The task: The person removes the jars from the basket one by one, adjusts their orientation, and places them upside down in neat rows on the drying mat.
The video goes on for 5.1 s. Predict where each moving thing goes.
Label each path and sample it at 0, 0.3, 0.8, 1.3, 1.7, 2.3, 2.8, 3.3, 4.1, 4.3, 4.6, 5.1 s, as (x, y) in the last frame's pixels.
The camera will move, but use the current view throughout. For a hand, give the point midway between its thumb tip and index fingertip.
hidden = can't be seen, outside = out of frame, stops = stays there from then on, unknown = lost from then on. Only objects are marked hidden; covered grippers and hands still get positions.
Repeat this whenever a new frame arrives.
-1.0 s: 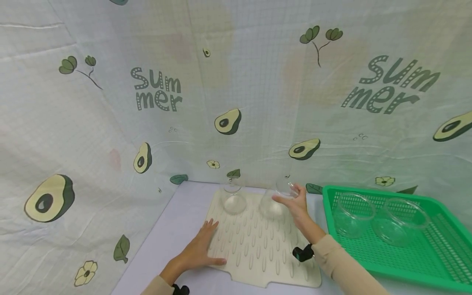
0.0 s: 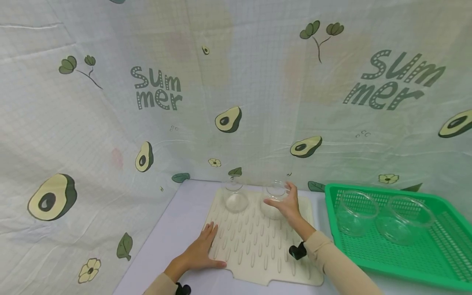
right hand: (279, 193) (278, 194) (284, 192) (302, 184) (319, 177) (350, 172) (380, 172) unknown

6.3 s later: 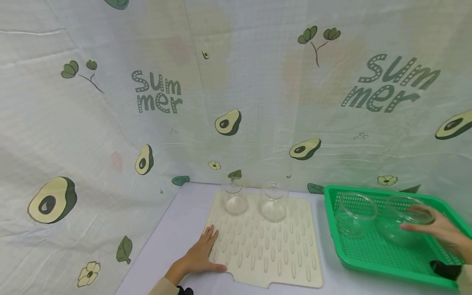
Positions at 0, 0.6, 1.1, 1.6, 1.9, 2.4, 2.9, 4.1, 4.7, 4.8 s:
clear plastic jar: (403, 220) (414, 216) (417, 206) (409, 199) (399, 198) (380, 199) (357, 204) (310, 223) (296, 231) (295, 231)
right hand: (416, 215) (427, 208) (425, 196) (414, 191) (404, 190) (385, 192) (361, 199) (312, 224) (297, 236) (295, 236)

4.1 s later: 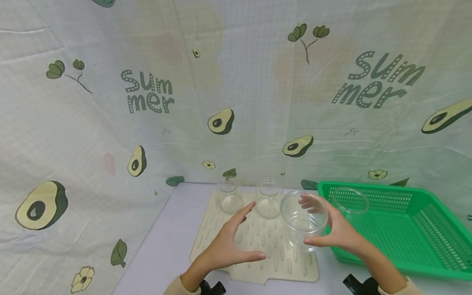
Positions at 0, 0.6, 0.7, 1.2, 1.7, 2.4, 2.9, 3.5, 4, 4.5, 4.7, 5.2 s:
clear plastic jar: (304, 220) (290, 228) (289, 228) (285, 226) (286, 224) (287, 226) (287, 225) (288, 221) (288, 214) stops
left hand: (261, 230) (276, 228) (278, 227) (292, 224) (295, 225) (293, 227) (291, 226) (283, 219) (277, 216) (274, 214) stops
right hand: (306, 220) (291, 232) (289, 233) (287, 231) (288, 229) (292, 230) (291, 228) (291, 223) (307, 211) (309, 209) (308, 208) (302, 212)

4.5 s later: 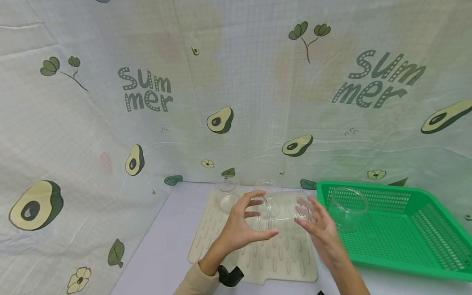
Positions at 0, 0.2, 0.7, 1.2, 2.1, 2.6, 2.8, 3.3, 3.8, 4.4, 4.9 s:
clear plastic jar: (286, 211) (286, 212) (287, 212) (286, 212) (280, 212) (273, 209) (268, 207) (257, 208) (246, 213) (231, 222) (227, 223)
left hand: (274, 214) (273, 214) (273, 213) (271, 215) (244, 220) (225, 227) (220, 232) (215, 246) (213, 252) (212, 256) unknown
right hand: (308, 209) (307, 208) (302, 212) (300, 212) (295, 208) (288, 206) (284, 204) (269, 205) (254, 210) (236, 215) (229, 217)

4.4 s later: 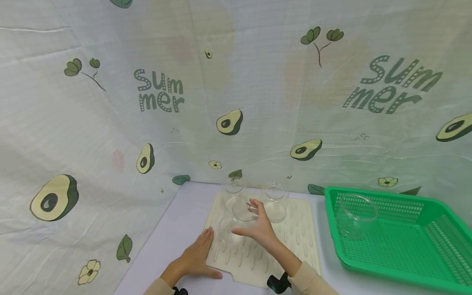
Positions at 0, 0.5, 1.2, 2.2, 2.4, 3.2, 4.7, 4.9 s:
right hand: (243, 216) (236, 218) (231, 221) (236, 215) (247, 206) (305, 181) (377, 195) (377, 203)

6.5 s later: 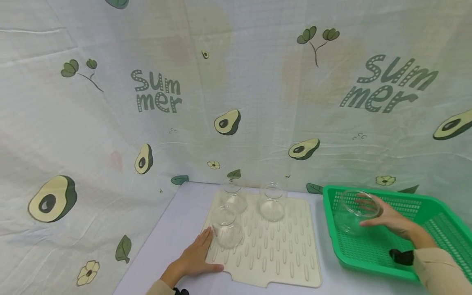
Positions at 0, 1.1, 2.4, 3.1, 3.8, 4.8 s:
clear plastic jar: (358, 212) (371, 207) (345, 203) (326, 214) (310, 217) (303, 217)
left hand: (217, 251) (213, 247) (234, 207) unknown
right hand: (366, 209) (380, 200) (349, 198) (331, 211) (314, 217) (300, 220)

